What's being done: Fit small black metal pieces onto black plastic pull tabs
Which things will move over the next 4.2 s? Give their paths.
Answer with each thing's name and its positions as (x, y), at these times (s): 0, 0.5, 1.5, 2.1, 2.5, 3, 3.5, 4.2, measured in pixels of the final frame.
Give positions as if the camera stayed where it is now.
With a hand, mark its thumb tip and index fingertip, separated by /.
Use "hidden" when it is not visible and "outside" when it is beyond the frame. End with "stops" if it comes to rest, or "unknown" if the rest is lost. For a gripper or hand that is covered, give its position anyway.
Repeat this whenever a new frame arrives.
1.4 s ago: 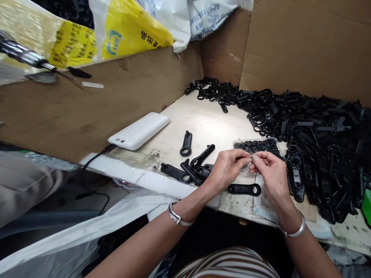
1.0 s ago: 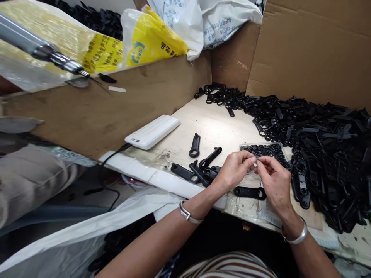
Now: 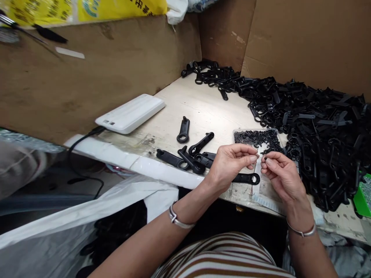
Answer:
black plastic pull tab: (245, 178) (245, 178) (245, 178) (245, 178) (251, 178) (254, 181) stops
small black metal piece: (262, 154) (264, 164) (263, 167) (263, 169) hidden hidden hidden hidden
left hand: (262, 159)/(259, 153) (267, 165)/(260, 160) (263, 170)/(262, 167) (256, 173)/(263, 172) (245, 179)/(246, 182) (247, 183)/(248, 184) (246, 184)/(248, 185) (244, 182)/(249, 187)
right hand: (266, 161)/(267, 157) (269, 166)/(270, 162) (262, 170)/(263, 168) (268, 173)/(262, 176) (267, 182)/(264, 186) (262, 184)/(260, 188) (258, 186)/(255, 190) (265, 189)/(256, 194)

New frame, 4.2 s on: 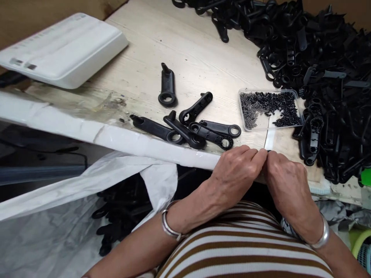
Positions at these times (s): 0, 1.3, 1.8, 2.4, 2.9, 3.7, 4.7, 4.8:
black plastic pull tab: (266, 153) (272, 152) (271, 154) (315, 139) (314, 142) hidden hidden hidden
black plastic pull tab: (211, 136) (211, 136) (211, 136) (222, 140) (241, 137) (251, 154) (257, 154) (257, 154)
left hand: (255, 158)/(260, 162) (271, 169)/(273, 163) (275, 169)/(277, 165) (222, 140)/(228, 147) (243, 142)/(247, 146) (245, 157)/(242, 157) (264, 136)/(262, 140) (267, 136)/(266, 136)
right hand: (278, 165)/(267, 169) (272, 157)/(272, 143) (270, 156)/(270, 138) (340, 136)/(324, 116) (327, 130)/(320, 118) (254, 125)/(259, 130) (280, 126)/(281, 130) (282, 128)/(283, 133)

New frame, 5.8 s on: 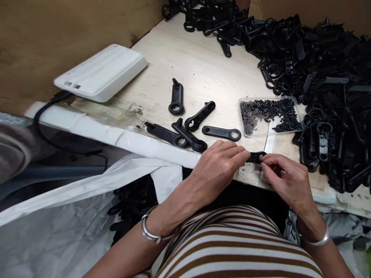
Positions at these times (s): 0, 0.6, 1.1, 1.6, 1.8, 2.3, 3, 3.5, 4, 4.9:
black plastic pull tab: (252, 158) (252, 158) (251, 156) (257, 156) (261, 156) (255, 156) (255, 159) (255, 159) hidden hidden
left hand: (246, 159)/(246, 161) (242, 158)/(245, 163) (239, 158)/(243, 161) (261, 157)/(277, 165) (256, 154)/(266, 163) (252, 153)/(257, 148) (256, 154)/(256, 142) (254, 157)/(260, 148) (258, 156)/(254, 151) (257, 157)/(256, 153)
right hand: (266, 165)/(263, 167) (265, 165)/(264, 170) (266, 165)/(265, 169) (267, 156)/(265, 165) (270, 147)/(265, 151) (284, 118)/(280, 121) (263, 155)/(264, 155) (263, 158)/(261, 159) (264, 154)/(261, 160) (263, 157)/(259, 158)

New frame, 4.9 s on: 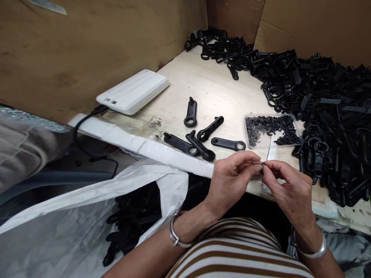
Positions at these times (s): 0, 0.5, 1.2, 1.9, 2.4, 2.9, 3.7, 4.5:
black plastic pull tab: hidden (256, 168) (257, 169) (258, 170) (255, 168) (260, 168) (262, 168) (269, 169)
left hand: (261, 167)/(260, 163) (248, 167)/(251, 170) (246, 168)/(251, 177) (245, 168)/(249, 178) (245, 170)/(249, 179) (247, 171)/(255, 177) (254, 176)/(260, 182) (263, 184)/(273, 184)
right hand: (266, 167)/(262, 168) (277, 172)/(276, 173) (265, 176)/(264, 183) (266, 172)/(266, 181) (273, 179)/(261, 183) (274, 171)/(276, 166) (267, 169)/(268, 157) (274, 168)/(273, 147)

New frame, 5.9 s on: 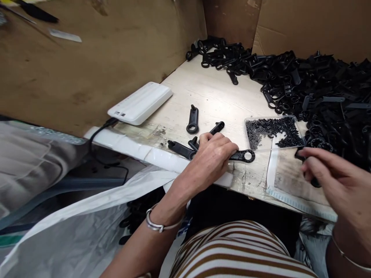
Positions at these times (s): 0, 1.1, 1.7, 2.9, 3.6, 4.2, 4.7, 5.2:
black plastic pull tab: (239, 156) (263, 171) (264, 174) (258, 171) stops
small black metal piece: hidden hidden hidden hidden (293, 151) (277, 164) (271, 167) (272, 169)
left hand: (228, 151)/(235, 158) (257, 173)/(258, 176) (259, 177)/(259, 178) (245, 155)/(241, 162) (261, 141)/(262, 150) (272, 168)/(272, 162) (267, 166)/(274, 166) (268, 167)/(273, 171)
right hand: (297, 165)/(292, 154) (267, 175)/(264, 162) (269, 180)/(261, 168) (280, 136)/(276, 138) (294, 154)/(291, 150) (277, 167)/(278, 162) (272, 168)/(274, 166) (275, 170)/(270, 171)

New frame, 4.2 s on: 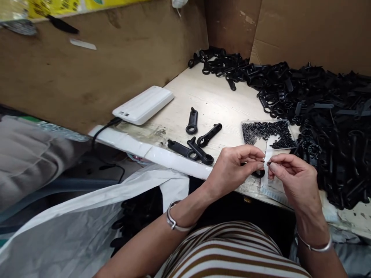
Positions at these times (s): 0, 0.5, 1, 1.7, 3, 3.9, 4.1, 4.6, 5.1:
black plastic pull tab: (255, 172) (255, 172) (253, 172) (249, 171) (254, 171) (252, 168) (254, 164) (231, 158) (233, 161)
left hand: (263, 166)/(264, 160) (260, 164)/(266, 164) (260, 165)/(265, 169) (246, 170)/(251, 167) (241, 173)/(249, 176) (244, 172)/(251, 175) (252, 175)/(256, 174) (222, 156)/(230, 160) (225, 155)/(231, 160)
right hand: (268, 165)/(270, 161) (264, 166)/(266, 165) (267, 169)/(263, 170) (268, 170)/(266, 173) (261, 172)/(262, 183) (269, 169)/(267, 174) (270, 171)/(268, 175) (269, 171)/(267, 176) (255, 160)/(249, 157)

